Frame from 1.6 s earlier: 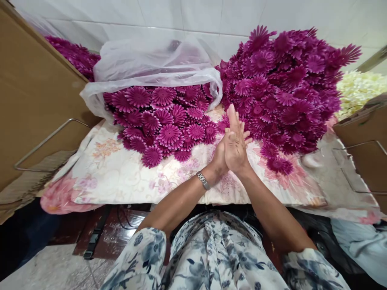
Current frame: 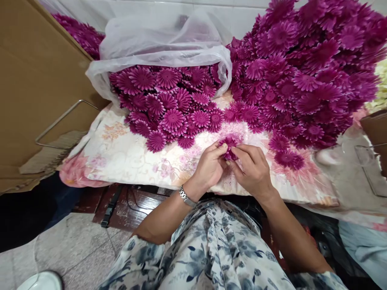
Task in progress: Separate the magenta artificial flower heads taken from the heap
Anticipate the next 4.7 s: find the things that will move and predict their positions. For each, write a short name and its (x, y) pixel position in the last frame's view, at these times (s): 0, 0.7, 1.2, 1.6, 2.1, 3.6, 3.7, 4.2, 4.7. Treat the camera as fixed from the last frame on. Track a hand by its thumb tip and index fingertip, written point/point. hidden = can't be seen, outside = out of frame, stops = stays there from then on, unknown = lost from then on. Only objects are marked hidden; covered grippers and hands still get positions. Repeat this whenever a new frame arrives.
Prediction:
stack of magenta flower heads: (229, 148) (236, 157) (234, 160) (234, 164) (232, 160) (228, 160) (228, 162) stops
left hand: (230, 145)/(228, 144) (239, 161)/(232, 155) (238, 166)/(235, 158) (236, 166)/(234, 162) (233, 161)/(232, 159) (235, 162)/(232, 161) (237, 164)/(234, 162) (233, 160)/(230, 160) (234, 160)/(230, 163)
right hand: (233, 160)/(231, 151) (241, 158)/(240, 151) (236, 164)/(236, 160) (240, 162)/(240, 164) (241, 157)/(242, 151) (235, 161)/(236, 159) (231, 163)/(233, 166) (239, 157)/(241, 151) (262, 138)/(267, 130)

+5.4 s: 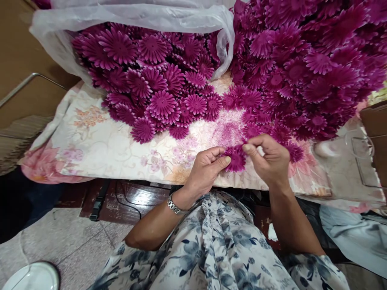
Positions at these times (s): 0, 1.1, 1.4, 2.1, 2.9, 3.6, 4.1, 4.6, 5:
right hand: (249, 142)/(251, 145) (238, 154)/(240, 151) (240, 153)/(242, 157) (237, 155)/(238, 159) (237, 154)/(239, 157) (252, 151)/(250, 155) (271, 139)/(277, 129) (280, 126)/(286, 119) (232, 155)/(235, 159)

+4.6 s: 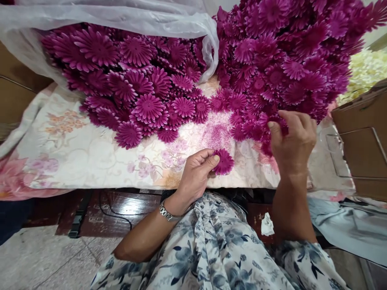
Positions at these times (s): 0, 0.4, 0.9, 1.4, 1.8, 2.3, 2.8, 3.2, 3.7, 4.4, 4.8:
stack of magenta flower heads: (223, 162) (222, 161) (221, 158) (222, 160) (220, 156) (221, 157) (220, 158) (221, 162) (220, 158) (224, 165) (210, 168)
left hand: (225, 155)/(221, 158) (229, 161)/(224, 157) (225, 157)/(220, 155) (228, 161)/(223, 157) (224, 156)/(218, 153) (230, 160)/(225, 157) (222, 156)/(217, 157) (222, 157)/(218, 159) (225, 159)/(218, 159) (225, 161)/(215, 166) (217, 162)/(211, 157)
right hand: (264, 127)/(269, 121) (221, 157)/(224, 161) (240, 145)/(242, 141) (225, 155)/(226, 158) (258, 124)/(260, 118) (226, 155)/(225, 157) (225, 157)/(225, 152) (229, 154)/(225, 157) (226, 154)/(225, 155) (230, 158)/(229, 158) (241, 149)/(238, 155)

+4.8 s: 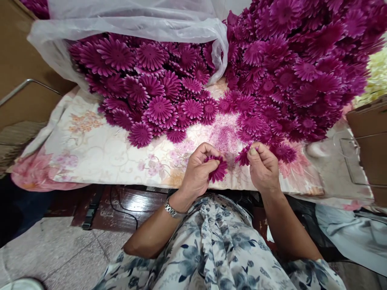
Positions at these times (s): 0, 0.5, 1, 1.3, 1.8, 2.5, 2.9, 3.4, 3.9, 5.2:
stack of magenta flower heads: (217, 168) (219, 173) (220, 177) (219, 179) (219, 176) (219, 168) (222, 169) (223, 177) (227, 178) (230, 171)
thin bunch of magenta flower heads: (244, 156) (235, 156) (238, 161) (239, 162) (237, 160) (238, 163) (242, 166) (244, 162) (245, 159) (245, 158)
left hand: (224, 162)/(219, 157) (230, 159)/(225, 165) (234, 162)/(231, 162) (234, 160)/(234, 160) (235, 162)/(228, 165) (229, 166)/(232, 159) (234, 166)/(238, 160) (236, 161)/(237, 158) (243, 163)/(239, 163) (244, 155)/(236, 158)
right hand: (249, 150)/(245, 156) (235, 164)/(233, 156) (238, 157)/(240, 163) (246, 152)/(249, 169) (284, 128)/(284, 131) (239, 164)/(235, 157) (238, 164)/(239, 164) (242, 159)/(243, 165) (244, 155)/(249, 167) unknown

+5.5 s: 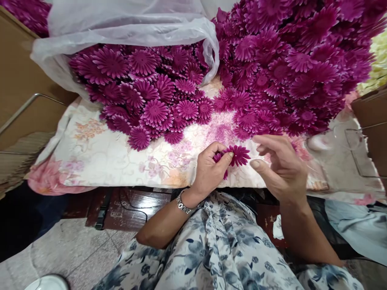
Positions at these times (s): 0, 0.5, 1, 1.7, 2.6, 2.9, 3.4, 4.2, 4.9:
stack of magenta flower heads: (220, 164) (221, 169) (220, 175) (216, 164) (217, 173) (217, 177) (218, 179) (218, 180) (216, 182)
thin bunch of magenta flower heads: (239, 155) (241, 160) (238, 162) (235, 159) (235, 157) (236, 161) (234, 158) (231, 165) (234, 169)
left hand: (233, 152)/(228, 158) (236, 160)/(236, 162) (235, 162)/(233, 164) (232, 159)/(231, 162) (233, 162)/(230, 165) (232, 164)/(231, 164) (236, 165)/(228, 165) (233, 167)/(228, 172) (227, 170)/(224, 174)
right hand: (252, 160)/(253, 140) (239, 160)/(239, 161) (235, 163)/(239, 168) (234, 159)/(232, 158) (236, 159)/(235, 163) (241, 157)/(244, 171) (236, 161)/(236, 160) (233, 169)/(231, 161) (254, 155)/(252, 157)

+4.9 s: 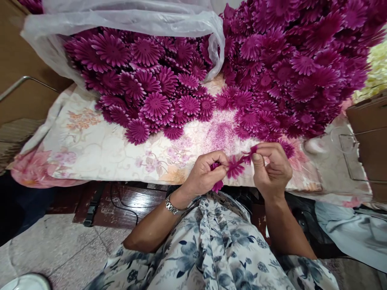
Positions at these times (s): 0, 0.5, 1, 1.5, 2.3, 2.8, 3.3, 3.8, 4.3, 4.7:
stack of magenta flower heads: (216, 179) (221, 172) (215, 169) (220, 169) (225, 155) (214, 154) (219, 158) (224, 160) (221, 165) (224, 158)
thin bunch of magenta flower heads: (235, 167) (237, 158) hidden hidden hidden hidden hidden hidden hidden hidden
magenta flower head: (286, 148) (286, 148) (286, 148) (320, 136) hidden hidden hidden hidden hidden hidden
left hand: (228, 168)/(225, 171) (237, 160)/(235, 162) (224, 149)/(225, 149) (229, 151)/(228, 152) (226, 152)/(224, 133) (220, 149)/(217, 147) (221, 147)/(221, 156) (231, 150)/(221, 165) (222, 149)/(216, 165) (223, 144)/(224, 155)
right hand: (255, 154)/(253, 155) (250, 157)/(249, 138) (290, 136)/(307, 116) (304, 137)/(305, 130) (228, 161)/(231, 141) (226, 159)/(230, 140) (233, 162)/(229, 146) (233, 162)/(233, 150) (255, 143)/(252, 143) (232, 155)/(235, 149)

